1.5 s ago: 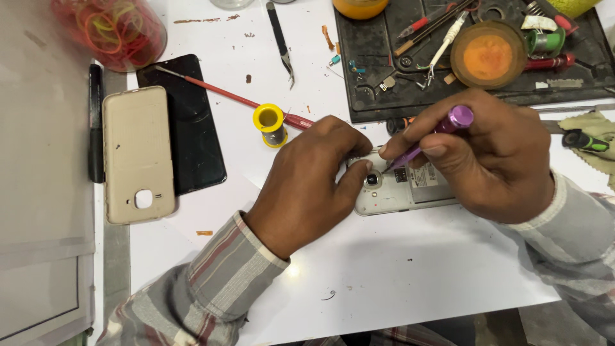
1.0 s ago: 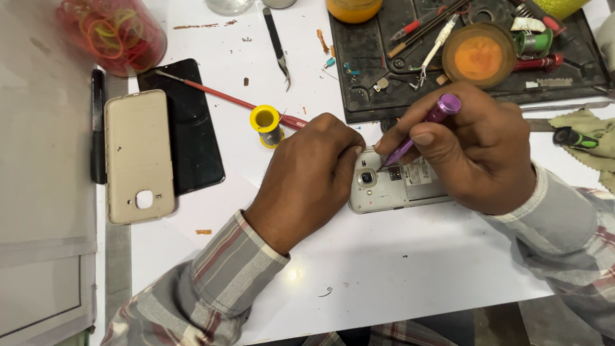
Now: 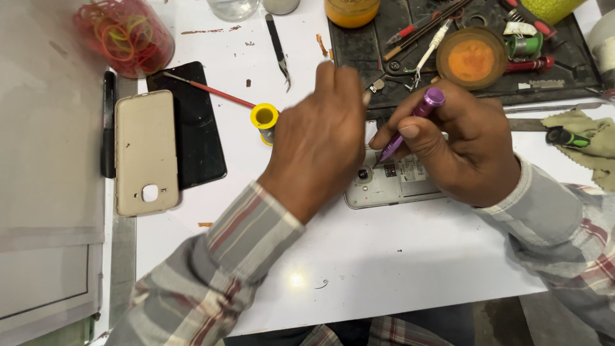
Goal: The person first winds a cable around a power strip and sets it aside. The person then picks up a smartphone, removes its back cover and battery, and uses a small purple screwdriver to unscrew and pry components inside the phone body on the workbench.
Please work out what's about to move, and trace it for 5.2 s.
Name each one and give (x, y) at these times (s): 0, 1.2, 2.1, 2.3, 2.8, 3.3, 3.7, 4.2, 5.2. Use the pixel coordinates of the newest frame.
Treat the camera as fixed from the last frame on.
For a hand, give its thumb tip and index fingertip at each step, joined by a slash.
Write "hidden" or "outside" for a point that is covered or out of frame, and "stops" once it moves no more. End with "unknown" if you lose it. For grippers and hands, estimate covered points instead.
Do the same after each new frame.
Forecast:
yellow solder wire spool: (267, 124) (212, 44) (204, 33) (201, 29) stops
left hand: (357, 110)/(349, 98) (219, 57)/(203, 32) (195, 36)/(179, 8) (243, 39)/(226, 9) (395, 158)/(399, 144) (389, 165)/(387, 142) (392, 168)/(384, 149) (397, 169)/(383, 150) (391, 167)/(384, 145)
right hand: (407, 123)/(400, 125) (404, 125)/(401, 127) (404, 126)/(400, 131) (399, 132)/(398, 128) (405, 138)/(392, 133) (403, 140)/(415, 109) (406, 148)/(417, 99) (417, 144)/(401, 116) (422, 127)/(401, 115)

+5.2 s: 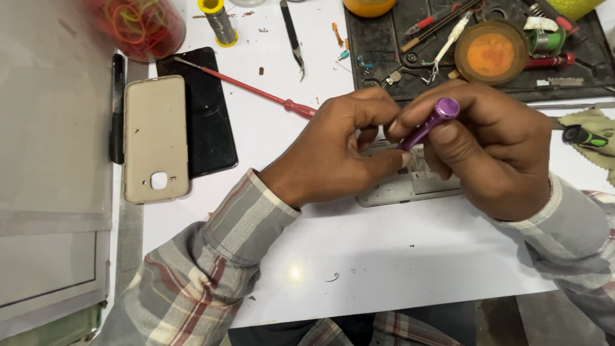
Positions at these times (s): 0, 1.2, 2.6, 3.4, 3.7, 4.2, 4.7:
purple precision screwdriver: (421, 133) (416, 133) (421, 126) (459, 106) stops
silver smartphone body without back cover: (419, 174) (417, 172) (416, 172) (413, 181) (414, 179) (408, 182) (408, 182)
left hand: (403, 169)/(396, 147) (410, 165)/(403, 144) (372, 162)/(382, 140) (366, 173)/(360, 169) (378, 167)/(363, 157) (360, 97)/(349, 93) (351, 93)/(351, 88)
right hand: (437, 131)/(416, 118) (430, 136)/(419, 111) (433, 126)/(418, 108) (483, 91)/(468, 80) (488, 86)/(473, 82) (486, 84)/(469, 82) (481, 87)/(472, 82)

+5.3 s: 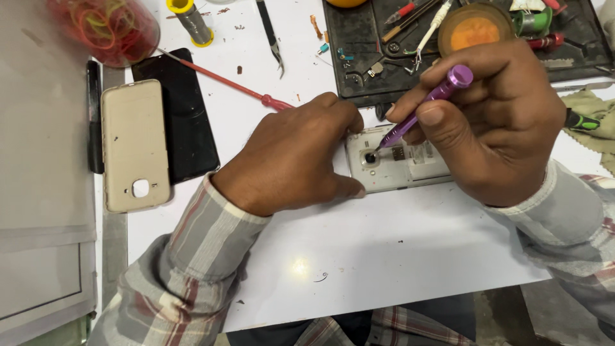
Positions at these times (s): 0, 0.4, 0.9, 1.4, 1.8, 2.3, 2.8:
purple precision screwdriver: (420, 110) (408, 136) (406, 136) (408, 138) (401, 137) (397, 141) (422, 133)
silver smartphone body without back cover: (411, 159) (409, 159) (410, 157) (411, 157) (406, 158) (400, 152) (421, 152)
left hand: (356, 197)/(351, 131) (348, 189)/(353, 120) (351, 184)/(355, 119) (352, 186)/(356, 117) (356, 179)/(365, 122) (385, 178)/(387, 158) (404, 177)/(403, 147)
right hand: (429, 103)/(442, 73) (415, 133)/(425, 101) (413, 131)/(423, 104) (424, 133)/(421, 110) (413, 134)/(399, 113) (393, 170)/(386, 129) (437, 132)/(417, 103)

